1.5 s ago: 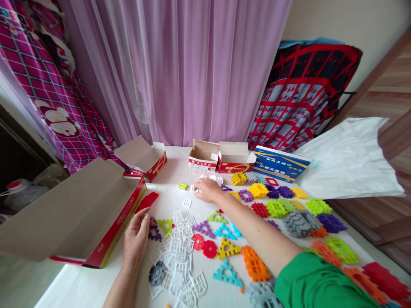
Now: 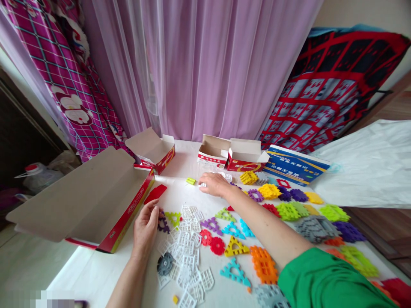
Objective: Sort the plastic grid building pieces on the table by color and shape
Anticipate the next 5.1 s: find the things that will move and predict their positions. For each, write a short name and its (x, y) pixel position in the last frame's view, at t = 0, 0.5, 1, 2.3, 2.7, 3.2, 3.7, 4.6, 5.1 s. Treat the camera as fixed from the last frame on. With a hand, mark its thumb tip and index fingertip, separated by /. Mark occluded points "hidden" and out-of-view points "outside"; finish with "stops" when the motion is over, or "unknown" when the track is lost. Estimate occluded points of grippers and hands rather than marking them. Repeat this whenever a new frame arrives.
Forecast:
white grid window piece: hidden (201, 213) (209, 183) hidden hidden hidden hidden hidden hidden
white grid window piece: hidden hidden hidden (194, 211) (194, 210) (201, 200) (204, 203) (216, 181) hidden
right hand: (202, 190)/(199, 186) (201, 222)/(201, 214) (206, 187)/(208, 182) (201, 190)/(200, 186) (194, 215)/(191, 209) (205, 203)/(199, 196) (206, 208)/(202, 200) (216, 187)/(213, 182) (204, 193)/(199, 192)

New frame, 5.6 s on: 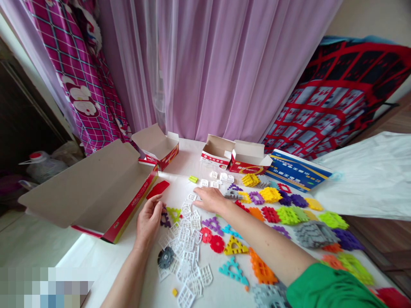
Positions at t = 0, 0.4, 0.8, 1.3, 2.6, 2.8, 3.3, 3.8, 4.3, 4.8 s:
white grid window piece: (186, 208) (186, 208) (186, 208) (186, 208) (186, 208) (186, 208) (199, 202) (201, 201) (221, 174) hidden
right hand: (194, 201)/(193, 192) (199, 203)/(194, 198) (195, 206)/(193, 199) (196, 205)/(195, 197) (201, 198)/(197, 197) (190, 213)/(180, 205) (196, 203)/(197, 195) (204, 204)/(202, 199) (219, 180)/(218, 176) (218, 187)/(217, 181)

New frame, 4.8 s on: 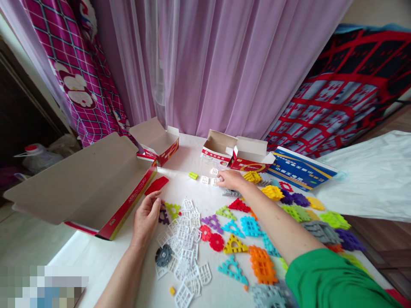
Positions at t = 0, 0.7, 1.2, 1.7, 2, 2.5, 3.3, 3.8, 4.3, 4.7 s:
white grid window piece: (188, 205) (189, 203) (201, 197) (207, 191) (205, 179) stops
white grid window piece: hidden hidden (186, 203) (186, 203) (186, 203) (186, 203) (186, 203) (186, 203) (186, 203) (193, 199)
right hand: (218, 184)/(217, 178) (191, 209)/(185, 200) (210, 195)/(196, 193) (207, 197)/(205, 191) (207, 182)/(207, 176) (206, 182)/(204, 175) (211, 187)/(209, 179) (216, 184)/(216, 178) (199, 196)/(192, 192) (193, 201)/(194, 194)

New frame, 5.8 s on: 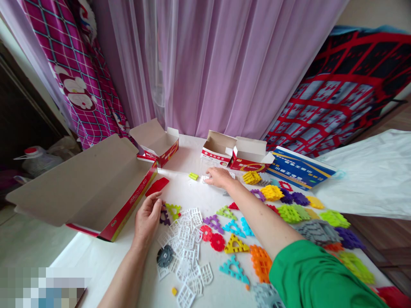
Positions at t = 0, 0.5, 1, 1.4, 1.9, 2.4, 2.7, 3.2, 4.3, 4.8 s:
right hand: (205, 181)/(206, 174) (200, 227)/(192, 211) (203, 200)/(202, 194) (219, 188)/(215, 182) (221, 176)/(212, 176) (216, 185)/(213, 175) (217, 183)/(212, 177) (218, 184)/(212, 175) (216, 181)/(217, 177) (217, 185)/(215, 177)

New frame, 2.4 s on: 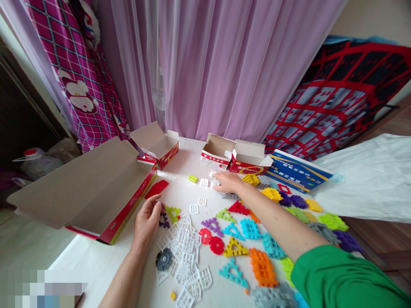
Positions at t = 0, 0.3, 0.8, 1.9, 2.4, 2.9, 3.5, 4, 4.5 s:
right hand: (215, 187)/(213, 178) (216, 186)/(211, 179) (217, 186)/(212, 177) (215, 183)/(216, 180) (217, 188)/(214, 180) (215, 189)/(214, 180) (213, 191)/(206, 186) (208, 195)/(214, 196) (211, 204)/(209, 198)

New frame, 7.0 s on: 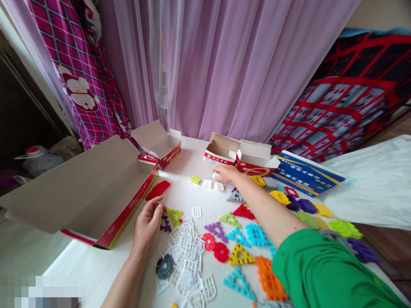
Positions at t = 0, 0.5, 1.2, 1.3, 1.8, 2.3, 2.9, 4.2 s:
left hand: (165, 203)/(163, 198) (164, 203)/(163, 198) (160, 204)/(159, 198) (158, 209)/(157, 201) (187, 221)/(186, 214) (228, 183)/(222, 178) (227, 183)/(221, 179) (203, 196)/(213, 186)
right hand: (216, 177)/(212, 171) (235, 178)/(231, 177) (269, 243)/(256, 234) (279, 268)/(262, 257) outside/(291, 306) outside outside outside/(399, 283)

